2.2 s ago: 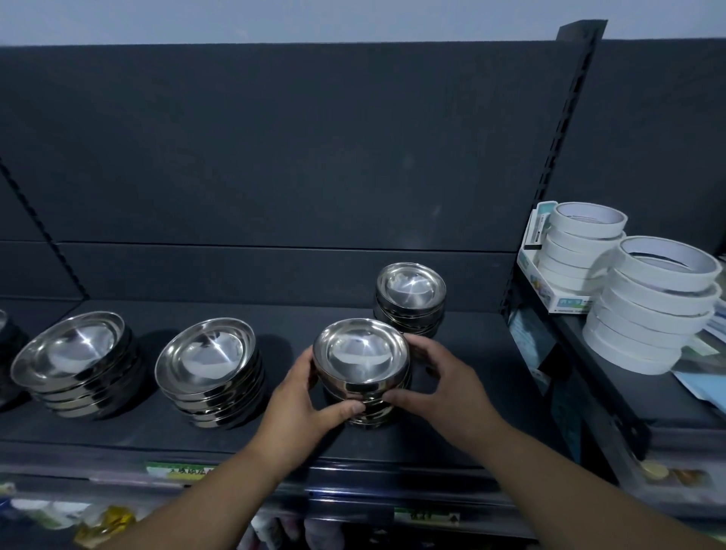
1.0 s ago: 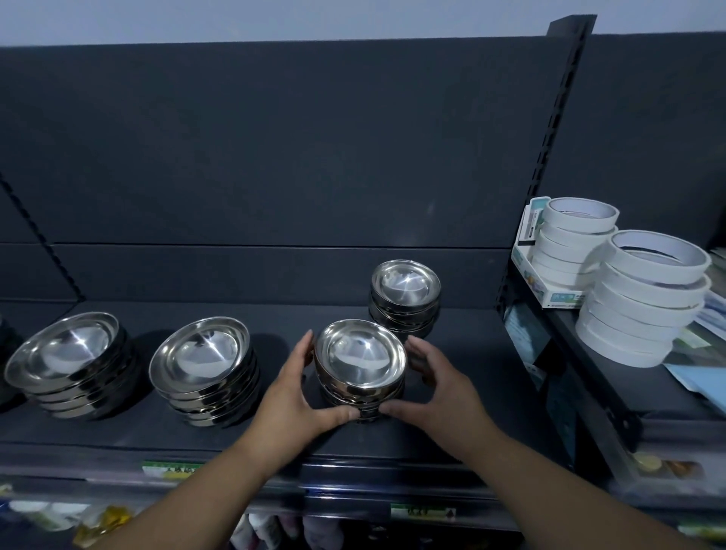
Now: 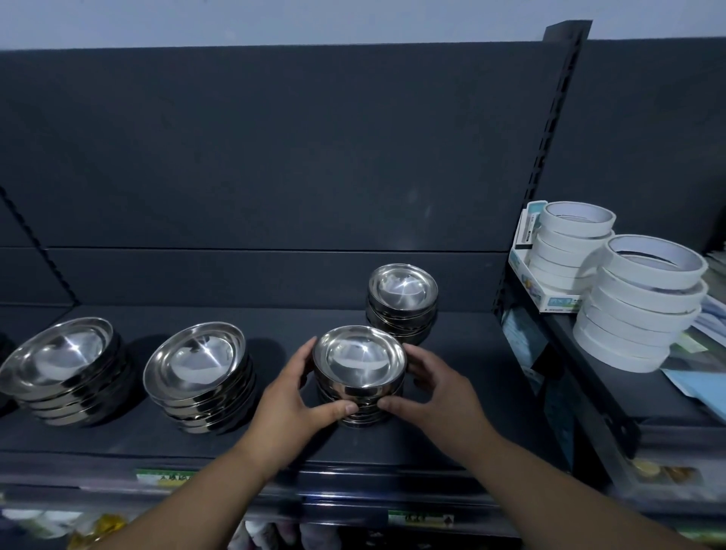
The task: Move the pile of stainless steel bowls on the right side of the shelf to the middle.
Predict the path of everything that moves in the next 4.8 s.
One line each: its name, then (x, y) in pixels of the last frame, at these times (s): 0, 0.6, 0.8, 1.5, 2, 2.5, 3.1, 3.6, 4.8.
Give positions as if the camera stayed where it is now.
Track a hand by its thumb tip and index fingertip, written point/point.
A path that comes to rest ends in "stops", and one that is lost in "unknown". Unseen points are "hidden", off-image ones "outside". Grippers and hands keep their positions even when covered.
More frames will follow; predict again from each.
pile of stainless steel bowls: (360, 372) (359, 371) (359, 371) (331, 379) stops
pile of stainless steel bowls: (402, 302) (402, 302) (402, 302) (402, 302) (402, 302) (402, 302) (402, 302) (401, 301) (471, 378)
left hand: (354, 411)/(320, 334) (358, 412)/(319, 336) (356, 405)/(324, 337) (336, 440)/(291, 355) (334, 430)/(289, 353) (351, 363)/(325, 300) (352, 314)/(354, 257) (369, 332)/(378, 258) (478, 435)/(422, 330)
right hand: (377, 409)/(394, 350) (383, 407)/(397, 346) (384, 407)/(397, 345) (363, 450)/(374, 372) (357, 439)/(372, 366) (405, 397)/(419, 338) (414, 346)/(436, 286) (402, 340)/(447, 278) (475, 431)/(504, 336)

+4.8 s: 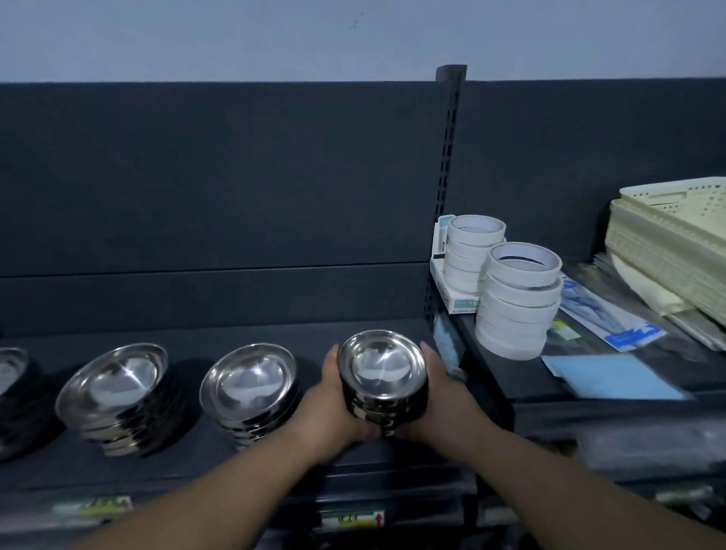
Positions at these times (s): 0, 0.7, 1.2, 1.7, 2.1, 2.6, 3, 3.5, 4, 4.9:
left hand: (386, 429)/(340, 336) (376, 431)/(338, 357) (391, 439)/(337, 364) (384, 428)/(332, 351) (378, 429)/(328, 345) (379, 428)/(327, 352) (380, 436)/(332, 358) (389, 435)/(335, 358) (389, 432)/(331, 347) (394, 423)/(338, 350)
right hand: (381, 425)/(412, 337) (391, 436)/(413, 348) (393, 438)/(411, 346) (394, 429)/(404, 346) (391, 435)/(402, 374) (396, 435)/(407, 363) (392, 441)/(399, 364) (390, 441)/(404, 361) (392, 438)/(405, 366) (394, 444)/(415, 364)

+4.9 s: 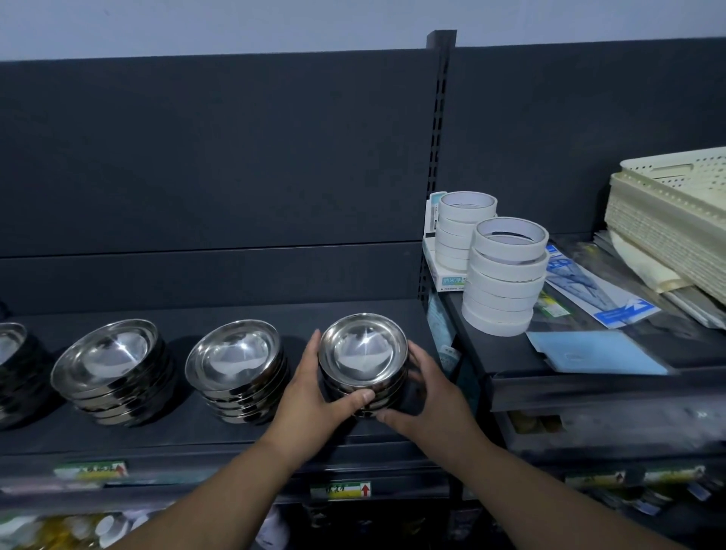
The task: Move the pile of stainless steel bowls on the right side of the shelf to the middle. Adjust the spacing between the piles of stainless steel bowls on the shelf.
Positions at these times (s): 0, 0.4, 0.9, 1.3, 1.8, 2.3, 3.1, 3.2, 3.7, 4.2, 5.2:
pile of stainless steel bowls: (363, 362) (363, 362) (357, 363) (358, 361) (355, 361) (355, 359) (355, 357) (355, 357) (369, 356) (380, 358) (380, 358)
left hand: (373, 396)/(321, 326) (371, 396)/(318, 325) (372, 400)/(314, 328) (367, 389)/(333, 335) (363, 389)/(330, 332) (370, 408)/(308, 343) (361, 404)/(308, 335) (359, 403)/(310, 335) (369, 401)/(325, 330) (242, 446)/(227, 422) (128, 410)/(97, 358)
right hand: (374, 417)/(397, 340) (375, 413)/(395, 345) (368, 419)/(396, 342) (368, 417)/(390, 338) (367, 413)/(382, 343) (375, 415)/(396, 337) (371, 415)/(394, 333) (370, 417)/(395, 335) (383, 418)/(403, 341) (298, 465)/(315, 406) (210, 405)/(285, 355)

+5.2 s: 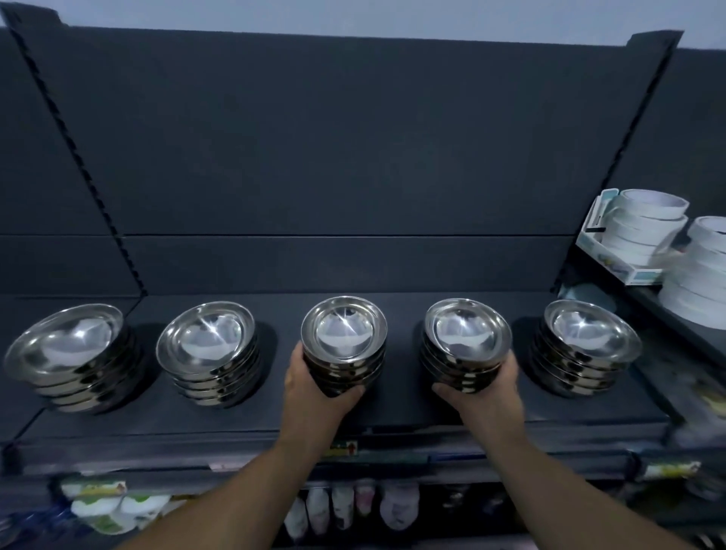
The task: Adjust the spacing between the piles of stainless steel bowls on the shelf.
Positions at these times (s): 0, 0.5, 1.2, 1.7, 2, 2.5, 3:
pile of stainless steel bowls: (211, 353) (211, 353) (220, 348) (226, 338) stops
pile of stainless steel bowls: (77, 357) (77, 357) (77, 357) (77, 357) (77, 357) (83, 352) (115, 337)
left hand: (364, 390)/(312, 339) (325, 420)/(273, 387) (234, 399)/(168, 343) (238, 388)/(195, 340) (158, 424)/(127, 402) (111, 394)/(40, 349) (135, 379)/(84, 332)
right hand: (434, 387)/(497, 341) (453, 403)/(499, 380) (317, 392)/(389, 340) (317, 390)/(391, 356) (254, 408)/(303, 376) (193, 398)/(283, 333) (203, 390)/(253, 345)

